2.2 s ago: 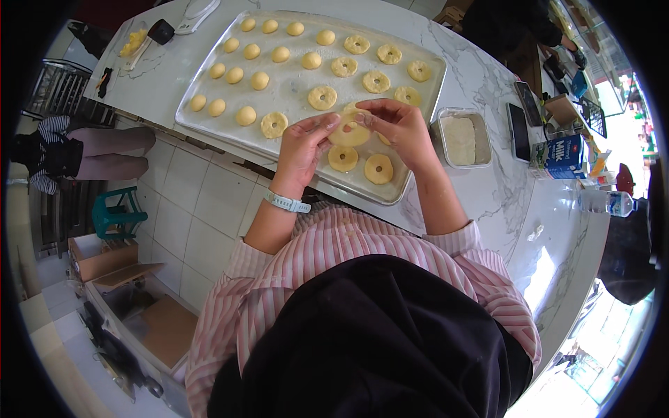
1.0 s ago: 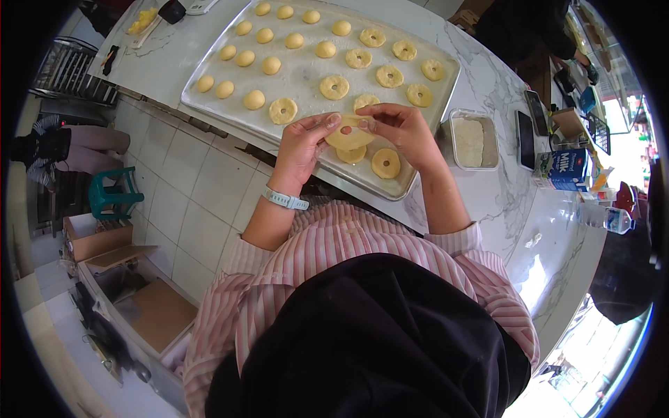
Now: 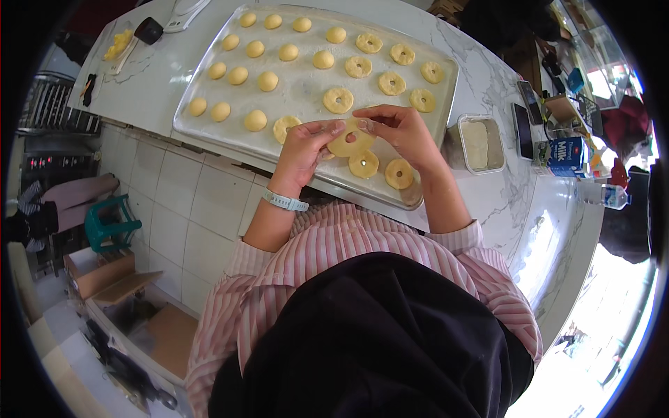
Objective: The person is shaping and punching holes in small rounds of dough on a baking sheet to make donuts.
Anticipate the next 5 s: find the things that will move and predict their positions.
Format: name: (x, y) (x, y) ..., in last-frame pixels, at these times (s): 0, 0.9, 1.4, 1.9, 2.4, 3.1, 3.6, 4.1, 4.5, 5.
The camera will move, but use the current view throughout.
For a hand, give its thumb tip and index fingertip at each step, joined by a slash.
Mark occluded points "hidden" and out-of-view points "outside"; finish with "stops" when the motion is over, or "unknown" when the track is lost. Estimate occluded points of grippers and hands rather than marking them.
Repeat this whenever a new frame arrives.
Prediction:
pale yellow donut dough piece: (350, 139) (309, 101) (302, 104) (286, 101) (291, 107) (304, 85) (297, 84) stops
left hand: (340, 127)/(343, 125) (312, 97)/(318, 97) (311, 103)/(316, 104) (294, 101)/(300, 98) (300, 100)/(306, 102) (256, 81)/(264, 81) (221, 98)/(228, 96) (228, 91)/(240, 89) (268, 71)/(318, 77) (223, 102)/(252, 91)
right hand: (362, 128)/(353, 119) (335, 103)/(330, 88) (327, 107)/(326, 88) (316, 103)/(315, 92) (315, 103)/(311, 93) (313, 90)/(314, 87) (469, 90)/(470, 85) (478, 140)/(479, 135) (310, 96)/(321, 67) (311, 90)/(322, 62)

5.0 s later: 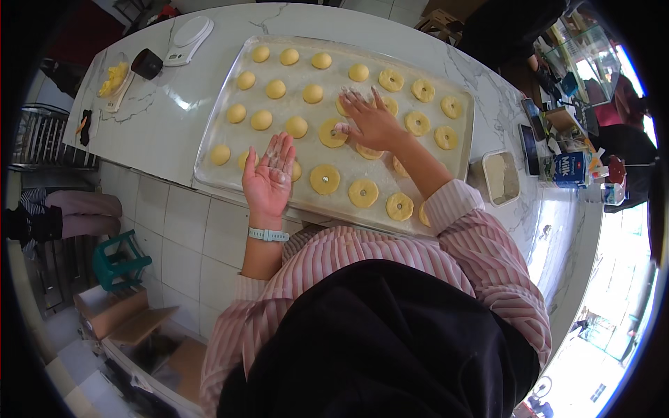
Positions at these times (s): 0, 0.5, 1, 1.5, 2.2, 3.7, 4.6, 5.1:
pale yellow donut dough piece: (346, 104) (346, 104) (346, 104) (349, 106) (339, 116) (289, 140) (335, 152) (376, 165)
left hand: (250, 150)/(278, 136) (257, 151)/(278, 138) (257, 151)/(276, 139) (257, 152)/(275, 141) (313, 132)/(327, 129) (305, 134)/(306, 120) (330, 142)/(333, 133) (353, 145)/(355, 139)
right hand: (338, 132)/(343, 99) (337, 123)/(344, 92) (346, 118)/(343, 93) (366, 105)/(356, 105) (340, 119)/(343, 106) (319, 135)/(321, 120) (354, 146)/(349, 131) (373, 151)/(366, 135)

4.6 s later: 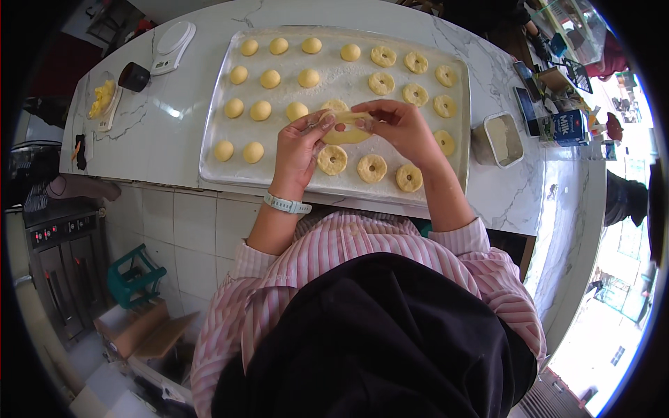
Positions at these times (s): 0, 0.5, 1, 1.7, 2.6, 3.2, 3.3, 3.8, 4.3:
pale yellow donut dough piece: (345, 129) (373, 136) (378, 120) (387, 125) (377, 159) (382, 135) (380, 139) (375, 126) (372, 123)
left hand: (333, 122)/(335, 113) (356, 123)/(357, 117) (361, 116)/(361, 110) (368, 118)/(369, 112) (371, 140)/(369, 135) (361, 124)/(362, 121) (360, 123)/(361, 120) (356, 117)/(358, 115) (356, 113)/(359, 112)
right hand: (359, 123)/(350, 110) (377, 125)/(368, 111) (384, 114)/(374, 103) (388, 118)/(378, 104) (377, 147)/(360, 132) (382, 129)/(374, 113) (381, 128)/(372, 112) (376, 119)/(367, 105) (380, 117)/(374, 99)

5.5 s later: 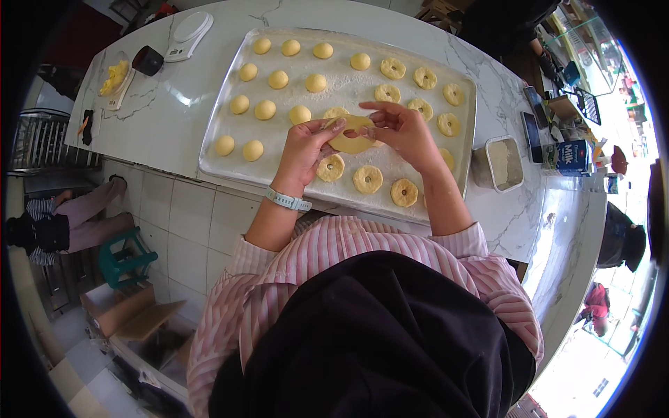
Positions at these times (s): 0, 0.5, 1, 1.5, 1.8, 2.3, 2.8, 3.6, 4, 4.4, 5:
pale yellow donut dough piece: (351, 135) (352, 116) (351, 88) stops
left hand: (344, 123)/(348, 125) (322, 111)/(324, 106) (265, 114)/(269, 109) (223, 132)/(208, 121) (232, 133)/(221, 126) (235, 146)/(226, 139) (252, 159)/(243, 150) (297, 180)/(285, 172) (316, 170)/(306, 162) (330, 150)/(321, 143) (342, 121)/(336, 109)
right hand: (365, 132)/(362, 106) (356, 113)/(352, 108) (364, 78)/(369, 67) (474, 178)/(490, 160) (450, 338)/(476, 335) (483, 337)/(520, 343) (519, 278)/(546, 278) (556, 268)/(574, 270) (563, 285)/(580, 286) (536, 167)/(533, 162) (491, 172)/(486, 164)

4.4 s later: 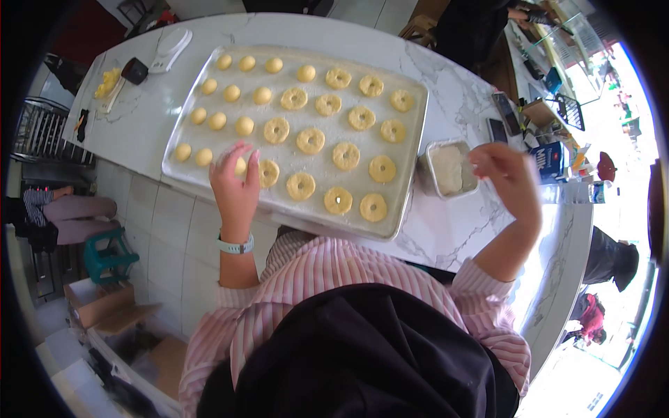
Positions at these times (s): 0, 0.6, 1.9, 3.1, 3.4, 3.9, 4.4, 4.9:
pale yellow donut dough piece: (305, 73) (305, 73) (305, 73) (308, 76) (288, 104) (273, 104) (274, 112) (269, 125)
left hand: (257, 156)/(250, 149) (272, 129)/(270, 119) (236, 123)/(257, 115) (264, 117)/(283, 116) (281, 110)/(292, 113) (286, 110)/(294, 111) (283, 119)/(282, 109) (272, 130)/(272, 119)
right hand: (482, 167)/(479, 161) (445, 181)/(440, 172) (295, 98)/(305, 74) (312, 89)/(317, 78) (293, 118)/(299, 103) (293, 125)/(294, 107) (293, 124)/(290, 106) (292, 135)/(282, 111)

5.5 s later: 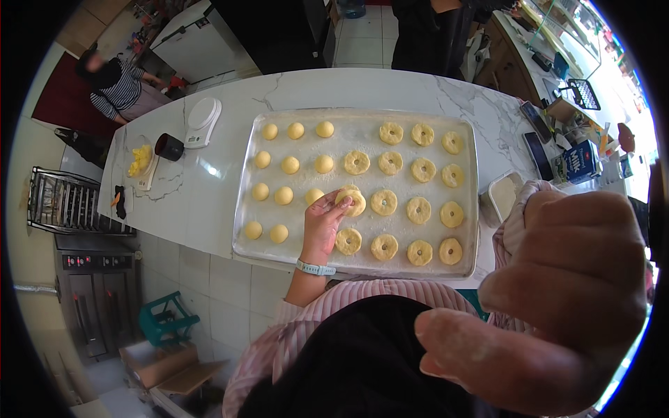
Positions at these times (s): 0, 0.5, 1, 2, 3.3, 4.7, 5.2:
pale yellow donut dough piece: (351, 203) (353, 201) (357, 200) (365, 211) (359, 206) (348, 208) (358, 134)
left hand: (347, 201)/(344, 190) (350, 201)/(348, 188) (351, 201)/(349, 187) (355, 202)/(355, 193) (349, 197)/(354, 193) (338, 191)/(347, 196) (289, 211)/(294, 207)
right hand: (438, 350)/(465, 302) (371, 203)/(357, 180) (366, 197)/(356, 182) (373, 206)/(365, 193) (370, 196)/(367, 185) (349, 205)/(346, 184) (360, 136)/(358, 127)

